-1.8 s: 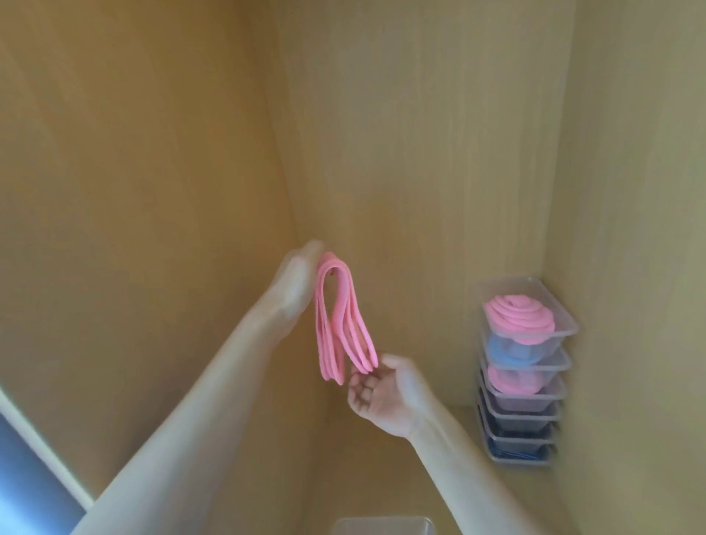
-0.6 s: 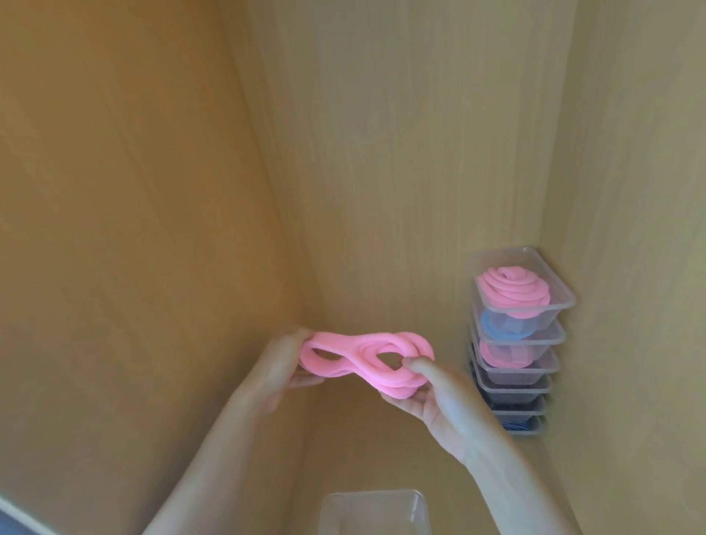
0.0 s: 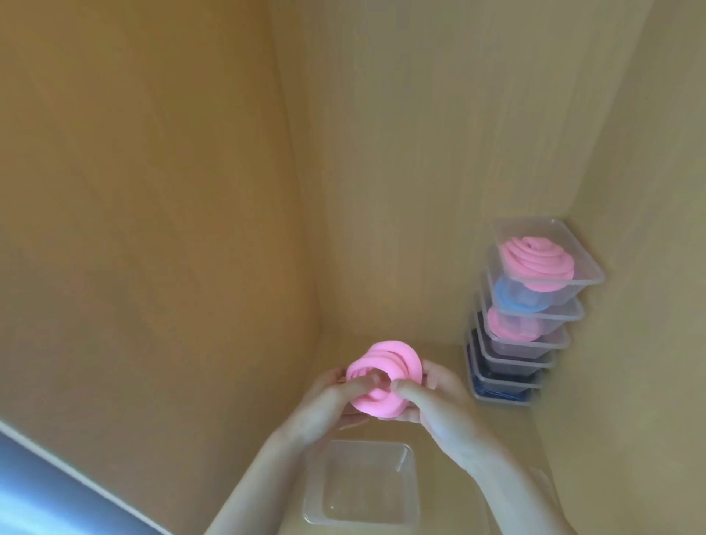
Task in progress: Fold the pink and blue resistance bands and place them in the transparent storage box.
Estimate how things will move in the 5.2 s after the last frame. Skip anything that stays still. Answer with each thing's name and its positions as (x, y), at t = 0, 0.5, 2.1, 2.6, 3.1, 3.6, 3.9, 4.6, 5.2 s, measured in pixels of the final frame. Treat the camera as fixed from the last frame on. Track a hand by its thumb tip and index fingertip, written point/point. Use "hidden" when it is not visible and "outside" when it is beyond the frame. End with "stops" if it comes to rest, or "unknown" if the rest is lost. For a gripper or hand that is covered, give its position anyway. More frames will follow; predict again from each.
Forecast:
pink resistance band: (384, 378) (356, 394) (332, 416) (347, 405) (357, 408) (356, 424) (368, 449) (366, 471) (362, 477)
left hand: (382, 381)/(382, 377) (353, 401)/(358, 397) unknown
right hand: (392, 387)/(378, 369) (372, 403)/(360, 384) (352, 409)/(344, 394) (357, 393)/(353, 386) (372, 389)/(368, 389) (381, 417)/(367, 409) (369, 446)/(369, 442) (371, 471)/(382, 454) (370, 477)/(384, 461)

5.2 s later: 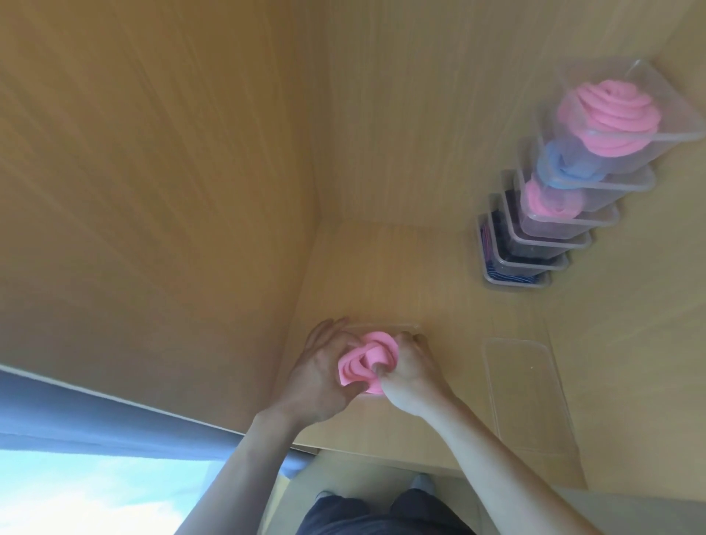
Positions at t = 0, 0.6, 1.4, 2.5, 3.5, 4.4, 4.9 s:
pink resistance band: (370, 361) (373, 365) (371, 367) (376, 371) (376, 371) (376, 371) (391, 374)
transparent storage box: (368, 361) (368, 361) (368, 361) (368, 361) (368, 361) (368, 361) (399, 371)
transparent box lid: (527, 396) (527, 396) (503, 370) (377, 373) (381, 370) (379, 354) (401, 366)
left hand: (366, 381)/(363, 347) (370, 388)/(367, 349) (365, 390)/(362, 353) (339, 368)/(322, 350) (354, 363)/(349, 336) (364, 332)/(361, 315) (371, 308)/(372, 326)
right hand: (377, 359)/(389, 345) (414, 364)/(415, 365) (509, 398)/(515, 394) (412, 329)/(410, 326) (406, 331)/(398, 330) (393, 333)/(389, 318) (385, 436)/(413, 345)

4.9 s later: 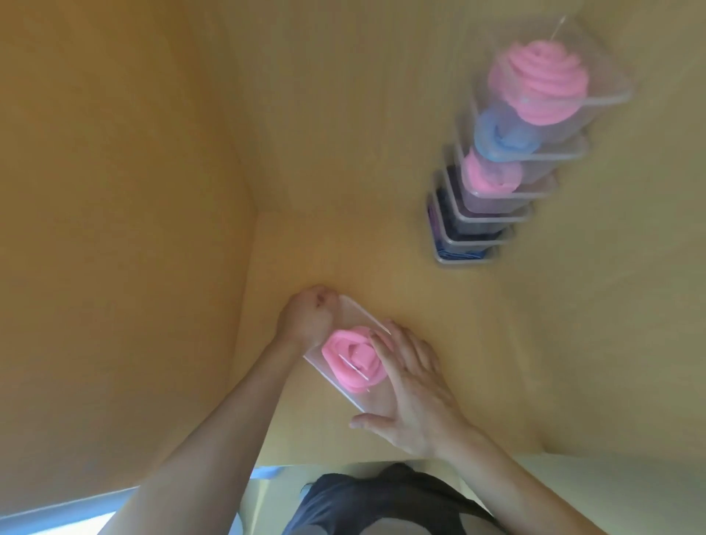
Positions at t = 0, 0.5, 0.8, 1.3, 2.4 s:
pink resistance band: (356, 359) (399, 316) (436, 252) (614, 121) (593, 7)
transparent storage box: (360, 359) (405, 315) (459, 251) outside outside
transparent box lid: (362, 353) (406, 308) (456, 240) outside outside
left hand: (328, 298)/(331, 315) (362, 281)/(363, 257) (412, 242)/(373, 141) (519, 196)/outside (556, 65)/outside
right hand: (353, 422)/(372, 330) (403, 365)/(417, 305) (452, 306)/(479, 240) (680, 206)/outside (581, 60)/outside

